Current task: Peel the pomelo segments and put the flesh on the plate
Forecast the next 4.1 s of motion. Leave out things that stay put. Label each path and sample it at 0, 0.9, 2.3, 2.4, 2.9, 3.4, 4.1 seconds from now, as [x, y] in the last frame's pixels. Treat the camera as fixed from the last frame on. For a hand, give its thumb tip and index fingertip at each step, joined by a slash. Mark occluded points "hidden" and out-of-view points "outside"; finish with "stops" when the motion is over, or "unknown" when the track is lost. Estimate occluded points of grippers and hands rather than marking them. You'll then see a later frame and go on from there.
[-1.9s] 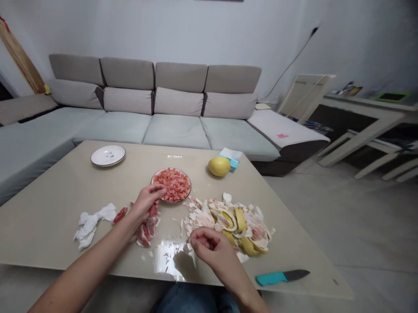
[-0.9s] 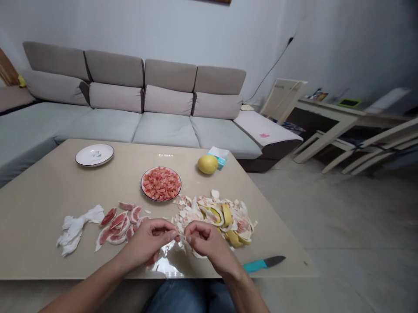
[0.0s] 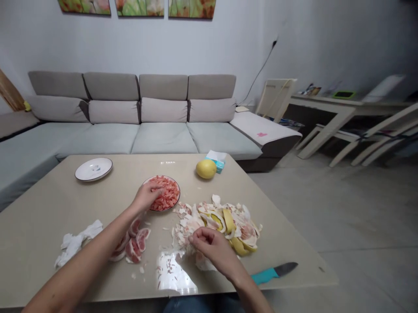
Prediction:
pink pomelo segment: hidden hidden [115, 254] [114, 255] [119, 278] [122, 286] [128, 310]
left hand: [165, 189]/[164, 189] [166, 192]/[166, 192] [133, 225]/[137, 225] [126, 226]/[132, 225] [135, 241]/[140, 237] [142, 256]/[147, 248] [152, 267]/[155, 254]
right hand: [189, 236]/[195, 244] [199, 225]/[193, 227] [144, 188]/[142, 190] [144, 191]/[141, 187] [148, 245]/[140, 245] [191, 226]/[189, 228] [153, 270]/[150, 269]

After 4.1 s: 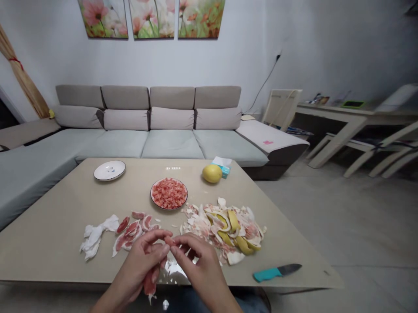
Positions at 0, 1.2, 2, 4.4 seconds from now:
pink pomelo segment: [152, 273] [149, 278] [163, 201] [156, 265]
left hand: [170, 244]/[170, 237] [170, 245]/[170, 245] [169, 189]/[168, 187] [166, 272]/[161, 254]
right hand: [171, 246]/[167, 246] [169, 249]/[167, 248] [170, 189]/[171, 188] [163, 274]/[167, 252]

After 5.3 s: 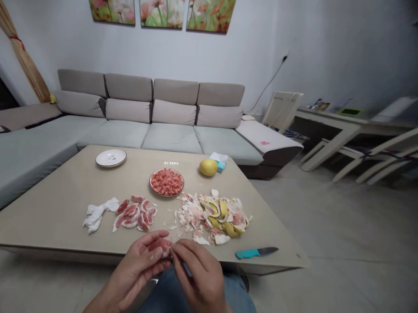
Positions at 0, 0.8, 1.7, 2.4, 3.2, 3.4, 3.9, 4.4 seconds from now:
pink pomelo segment: [161, 248] [166, 255] [161, 234] [155, 240] [157, 250] [156, 251] [156, 252] [158, 256]
left hand: [163, 247]/[165, 232] [171, 256]/[168, 246] [158, 233]/[158, 226] [160, 240]/[156, 224] [163, 256]/[159, 244] [162, 258]/[159, 247] [163, 259]/[158, 247] [164, 266]/[161, 250]
right hand: [177, 256]/[169, 245] [183, 264]/[177, 256] [180, 263]/[174, 265] [201, 214]/[197, 207] [166, 256]/[165, 251] [166, 259]/[164, 255] [166, 259]/[164, 255] [164, 264]/[165, 261]

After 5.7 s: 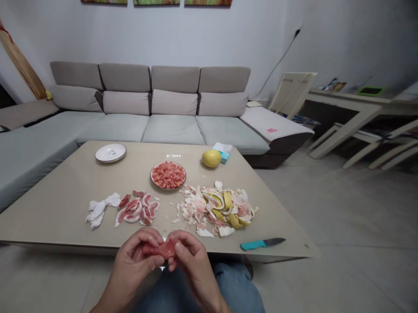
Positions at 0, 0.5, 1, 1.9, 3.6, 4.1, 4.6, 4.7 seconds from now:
pink pomelo segment: [160, 250] [157, 248] [158, 250] [150, 260] hidden hidden hidden hidden
left hand: [163, 256]/[156, 249] [164, 256]/[158, 232] [172, 252]/[166, 249] [165, 265]/[160, 261] unknown

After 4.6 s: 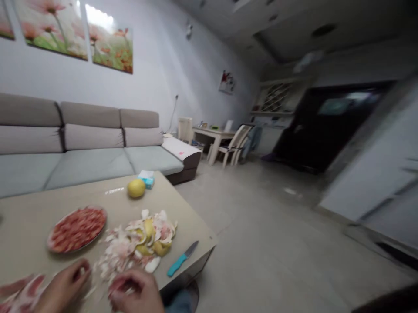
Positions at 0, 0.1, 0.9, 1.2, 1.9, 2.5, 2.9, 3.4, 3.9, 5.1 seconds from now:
small chunk of pomelo flesh: [119, 283] [120, 280] outside outside outside outside outside outside outside outside
left hand: [93, 270]/[82, 285] [90, 270]/[82, 286] outside outside outside outside outside [57, 305]/outside outside outside
right hand: [106, 294]/[110, 288] [107, 293]/[111, 283] outside outside outside outside outside outside outside outside

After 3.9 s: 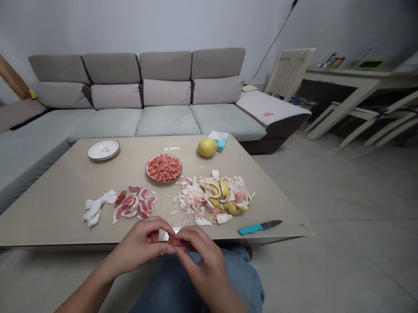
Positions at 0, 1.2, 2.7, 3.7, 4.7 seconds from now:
pink pomelo segment: [153, 237] [147, 244] [148, 253] [140, 236] [143, 232]
small chunk of pomelo flesh: [175, 241] [169, 237] [167, 235] [174, 172] hidden
left hand: [175, 247]/[177, 237] [165, 242]/[166, 235] [163, 235]/[163, 229] [150, 218]/[151, 220] [150, 217]/[151, 218]
right hand: [176, 246]/[171, 240] [165, 245]/[169, 227] [170, 235]/[170, 229] [171, 170]/[171, 170] [154, 223]/[151, 220]

